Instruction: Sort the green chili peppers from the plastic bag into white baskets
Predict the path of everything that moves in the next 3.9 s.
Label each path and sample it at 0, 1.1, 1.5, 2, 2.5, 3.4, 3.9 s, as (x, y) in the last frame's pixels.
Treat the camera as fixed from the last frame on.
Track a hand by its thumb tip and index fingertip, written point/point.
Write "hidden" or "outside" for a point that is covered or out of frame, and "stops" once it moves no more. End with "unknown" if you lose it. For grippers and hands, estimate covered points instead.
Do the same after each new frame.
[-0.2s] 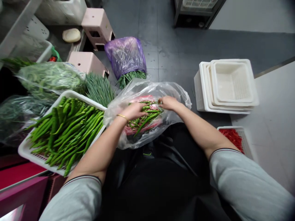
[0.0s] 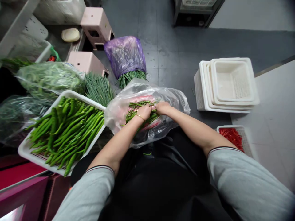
handful of green chilies: (144, 111) (147, 114) (139, 106) (140, 112) (135, 105) hidden (37, 132)
left hand: (149, 112)/(150, 111) (147, 116)/(148, 112) (141, 108)/(141, 101) (141, 108)/(145, 101) (140, 106)/(140, 104) unknown
right hand: (157, 112)/(157, 109) (160, 113)/(160, 110) (146, 101)/(145, 106) (145, 110)/(145, 108) (144, 111)/(142, 108) (97, 185)/(79, 186) (75, 193)/(73, 185)

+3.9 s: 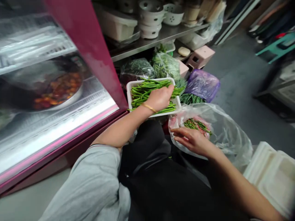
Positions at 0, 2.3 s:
handful of green chilies: (173, 93) (165, 90)
left hand: (171, 98)/(171, 91) (163, 98)/(164, 95)
right hand: (176, 139)/(169, 133) (220, 68)/(213, 69)

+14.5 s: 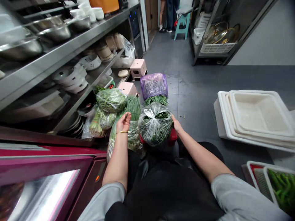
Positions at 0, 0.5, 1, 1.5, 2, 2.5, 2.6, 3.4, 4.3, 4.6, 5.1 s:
clear bag of dark green peppers: (155, 125) (156, 126) (156, 126) (157, 125) (157, 129) (160, 126) (157, 126) (164, 125) stops
red and grey scissors: hidden hidden hidden hidden hidden hidden hidden hidden (109, 87) (110, 79) (116, 57)
left hand: (124, 115)/(126, 114) (102, 120)/(102, 116) unknown
right hand: (172, 115)/(167, 116) (171, 116)/(169, 113) (173, 122)/(171, 119) (165, 120)/(166, 115) (157, 115)/(154, 110) (142, 98)/(142, 99) (148, 97)/(147, 96) (142, 109)/(138, 109) (112, 87)/(110, 85) (112, 87)/(113, 85) (117, 64)/(120, 62)

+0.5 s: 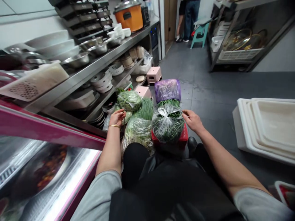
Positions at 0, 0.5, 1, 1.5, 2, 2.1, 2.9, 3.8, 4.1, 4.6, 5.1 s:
clear bag of dark green peppers: (168, 124) (168, 124) (168, 125) (168, 128) (171, 127) (168, 126) (175, 127) (175, 127) (175, 127) (175, 127) (168, 119)
red and grey scissors: hidden hidden hidden hidden hidden hidden hidden (127, 90) (130, 83) (138, 65) (152, 96)
plastic bag knot: (164, 114) (164, 114) (164, 113) (165, 115) (165, 112) (163, 111) hidden hidden hidden hidden (156, 107)
right hand: (182, 115)/(180, 113) (184, 121)/(182, 119) (177, 120)/(177, 117) (169, 114)/(166, 110) (157, 97)/(157, 98) (163, 97)/(161, 96) (157, 105)/(154, 106) (130, 90)/(129, 88) (130, 90)/(131, 89) (138, 70)/(141, 69) unknown

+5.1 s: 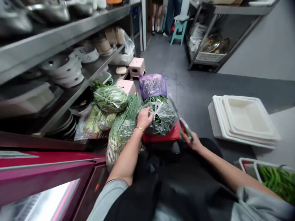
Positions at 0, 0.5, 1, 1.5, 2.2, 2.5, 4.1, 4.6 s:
red and grey scissors: (146, 94) (165, 133) (182, 136) (165, 133) (176, 141) (155, 141) (181, 128) hidden
plastic bag knot: (152, 107) (151, 108) (152, 111) (150, 112) (131, 117) (132, 118) (104, 142) (99, 211)
left hand: (153, 113)/(151, 108) (153, 109)/(152, 110) (150, 109)/(149, 110) (149, 111)/(148, 112) (129, 116)/(129, 116) (131, 117)/(130, 117) (105, 143)/(102, 143) (102, 204)/(102, 205)

